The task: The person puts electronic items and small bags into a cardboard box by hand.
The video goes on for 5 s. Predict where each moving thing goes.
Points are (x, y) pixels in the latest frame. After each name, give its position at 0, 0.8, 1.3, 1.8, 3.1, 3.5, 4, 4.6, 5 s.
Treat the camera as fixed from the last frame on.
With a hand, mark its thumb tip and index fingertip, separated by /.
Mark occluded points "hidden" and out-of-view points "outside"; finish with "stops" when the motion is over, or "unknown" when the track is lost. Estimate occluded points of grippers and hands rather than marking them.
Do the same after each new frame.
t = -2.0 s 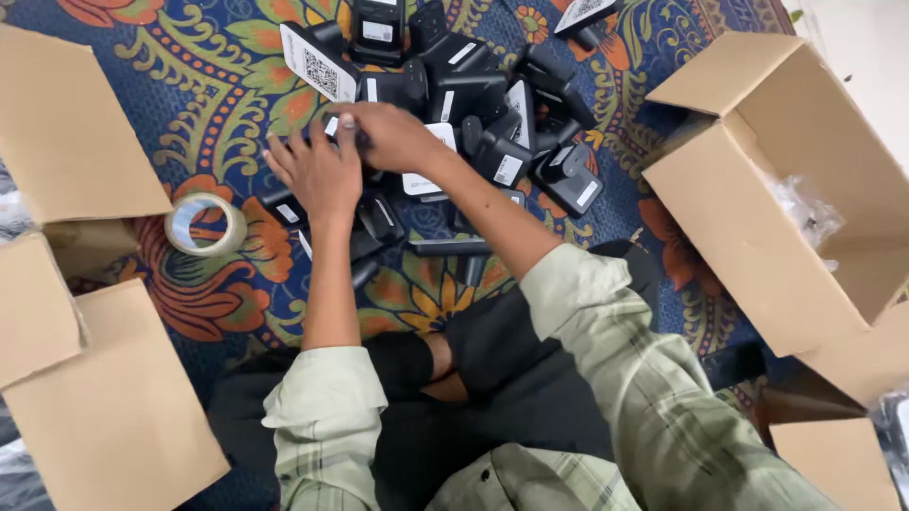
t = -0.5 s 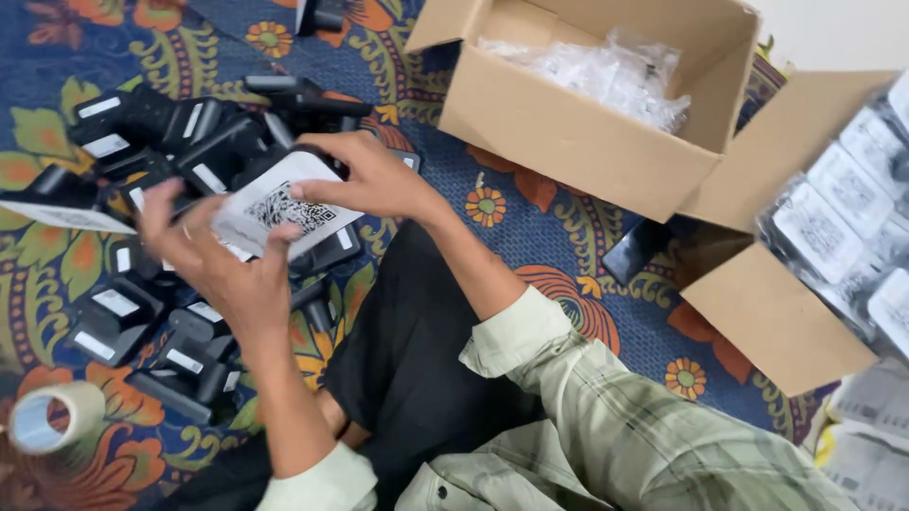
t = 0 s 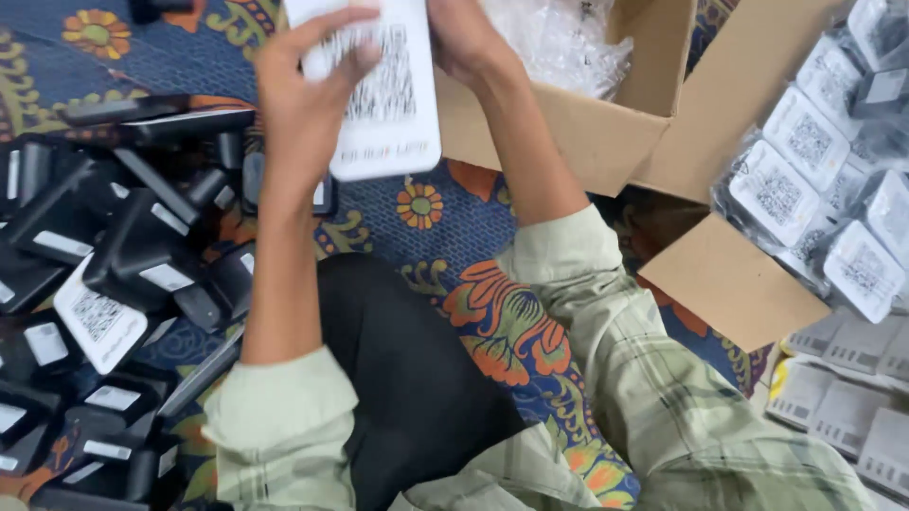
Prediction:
black payment speaker with white QR face: (372, 82) (417, 39) (396, 34) (375, 90) (157, 439) (170, 385) (178, 345) (209, 396) (188, 364)
clear plastic bag: hidden hidden hidden (519, 21) outside outside outside outside (22, 473)
left hand: (372, 56)/(368, 41) (395, 25)/(387, 23) outside (365, 51)/(368, 37) (114, 447)/(126, 421) (61, 498)/(93, 421) (206, 429)/(175, 428) (191, 468)/(137, 450) (227, 447)/(206, 444)

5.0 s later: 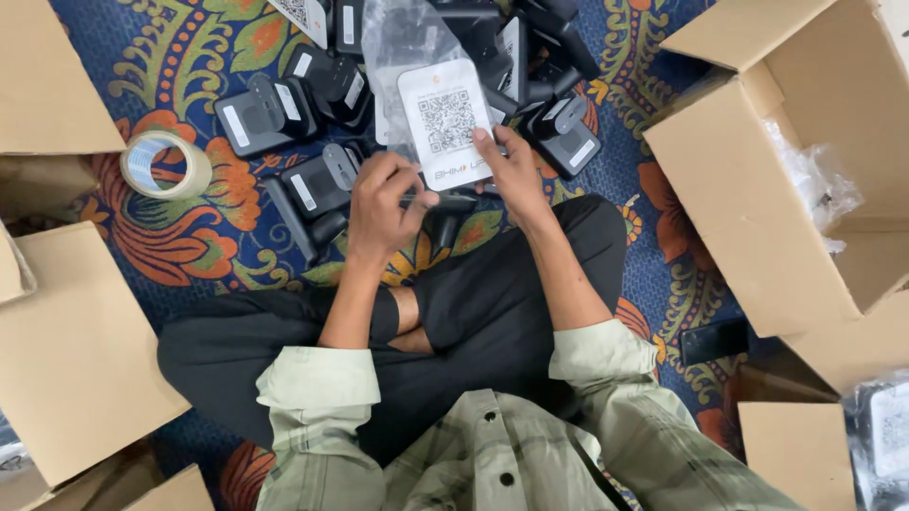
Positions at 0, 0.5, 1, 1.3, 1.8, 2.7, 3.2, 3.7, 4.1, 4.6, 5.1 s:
black payment speaker with white QR face: (447, 124) (400, 140) (380, 131) (365, 130) (388, 128) (389, 137) (398, 142) (382, 178) (403, 172) (418, 155) (431, 114)
clear plastic bag: (412, 71) (385, 73) (401, 85) (381, 91) (381, 111) (390, 139) (400, 151) (370, 170) (393, 171) (404, 154) (415, 104)
left hand: (450, 199)/(419, 184) (365, 149)/(378, 153) (344, 141)/(372, 137) (322, 152)/(356, 136) (359, 135)/(362, 150) (377, 162)/(346, 150) (387, 161)/(360, 152) (323, 175)/(358, 140) (323, 167)/(354, 146) (377, 164)/(359, 122) (470, 189)/(420, 158)
right hand: (478, 132)/(468, 137) (452, 156)/(445, 152) (448, 135)/(448, 129) (427, 174)/(432, 174) (435, 174)/(445, 174) (435, 210)/(437, 200) (424, 171)/(443, 144) (420, 194)/(403, 185) (449, 157)/(452, 150) (444, 164)/(432, 140) (481, 125)/(461, 108)

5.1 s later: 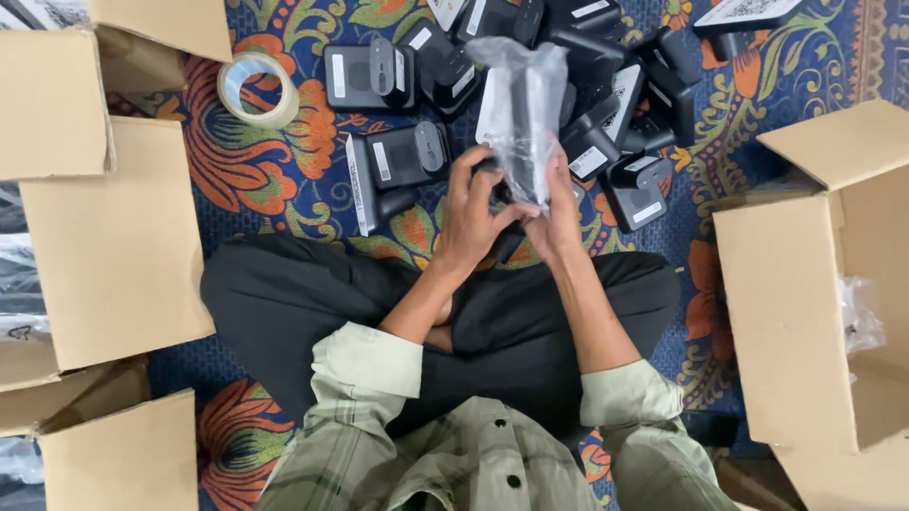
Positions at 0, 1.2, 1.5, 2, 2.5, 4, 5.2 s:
black payment speaker with white QR face: (521, 131) (472, 155) (478, 157) (472, 163) (476, 161) (442, 162) (469, 191)
clear plastic bag: (521, 116) (460, 143) (475, 143) (469, 147) (474, 154) (442, 178) (477, 164)
left hand: (538, 208)/(503, 165) (506, 204)/(454, 185) (456, 163)/(411, 164) (470, 168)/(428, 180) (431, 174)/(416, 184) (457, 194)/(420, 171) (426, 124)/(431, 152)
right hand: (558, 156)/(542, 136) (475, 208)/(493, 166) (496, 193)/(509, 164) (499, 187)/(513, 160) (500, 192)/(512, 169) (472, 217)/(473, 212) (464, 195)/(484, 167)

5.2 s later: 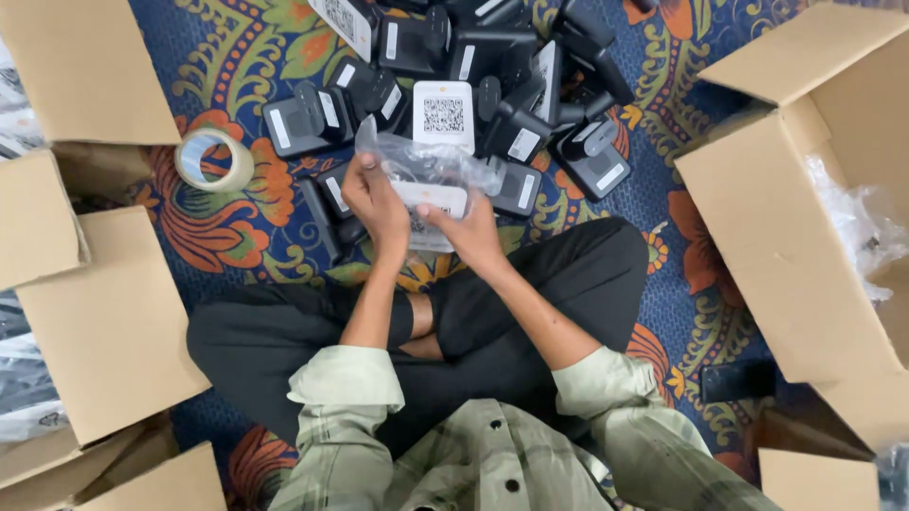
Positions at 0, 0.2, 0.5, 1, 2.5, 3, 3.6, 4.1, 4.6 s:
black payment speaker with white QR face: (428, 206) (436, 187) (432, 159) (431, 184) (410, 177) (448, 197) (368, 105) (413, 113) (442, 152)
clear plastic bag: (428, 177) (433, 161) (432, 162) (431, 181) (410, 172) (444, 207) (400, 128) (423, 110) (439, 139)
left hand: (364, 155)/(381, 177) (378, 167)/(389, 170) (403, 193)/(405, 183) (407, 194)/(402, 196) (407, 156)/(375, 160) (361, 144)/(421, 153) (374, 116)/(337, 99) (436, 142)/(375, 101) (417, 160)/(409, 148)
right hand: (424, 211)/(438, 178) (433, 174)/(438, 149) (440, 169)/(433, 152) (448, 199)/(446, 183) (416, 190)/(414, 119) (463, 230)/(441, 216) (533, 209)/(533, 194) (510, 129)/(449, 100) (466, 131)/(454, 113)

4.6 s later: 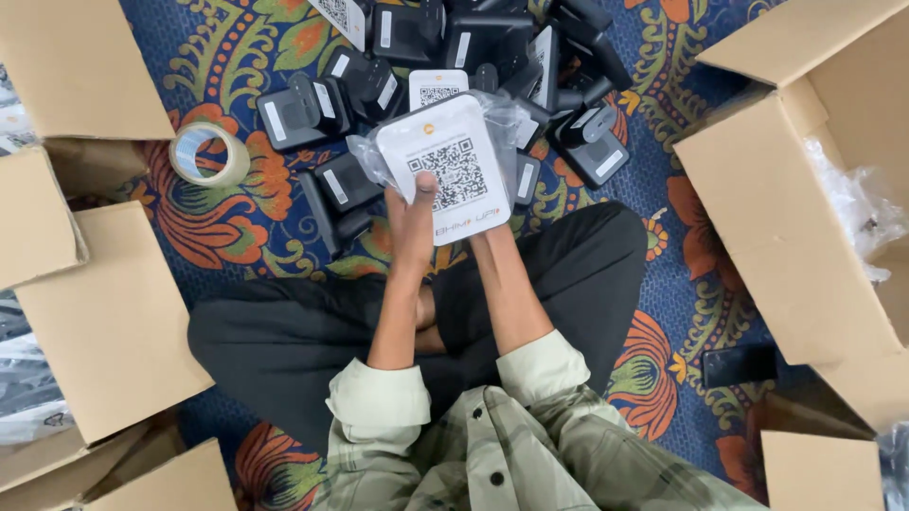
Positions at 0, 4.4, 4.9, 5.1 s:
black payment speaker with white QR face: (447, 169) outside outside outside
clear plastic bag: (445, 156) outside outside outside
left hand: (420, 178)/(415, 165) outside unknown
right hand: (471, 148)/(460, 130) outside unknown

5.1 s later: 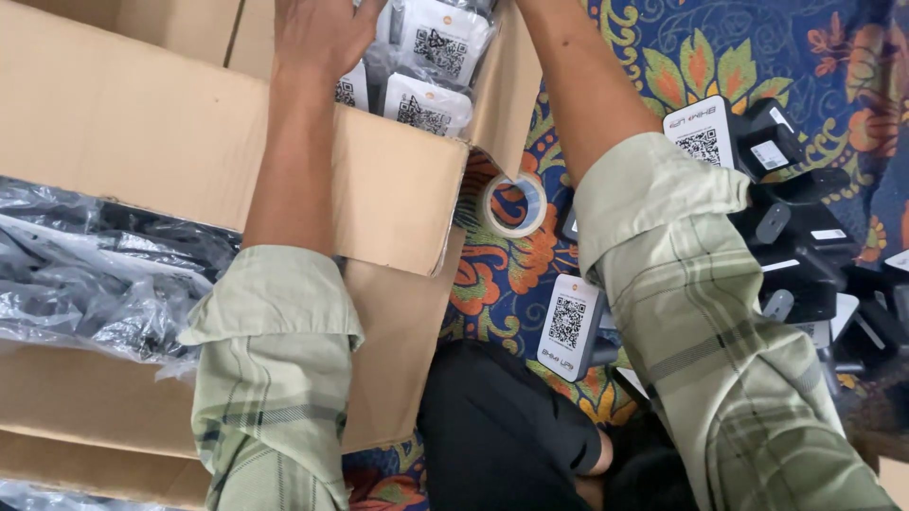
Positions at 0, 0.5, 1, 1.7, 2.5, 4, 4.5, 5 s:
black payment speaker with white QR face: (366, 68) (353, 94) (309, 123) hidden hidden hidden hidden hidden
clear plastic bag: (366, 68) (353, 94) (309, 123) hidden hidden hidden hidden hidden
black payment speaker with white QR face: (700, 142) (700, 142) (636, 131) (702, 179) outside outside outside (804, 317)
clear plastic bag: hidden hidden hidden hidden hidden outside (885, 282) (709, 251)

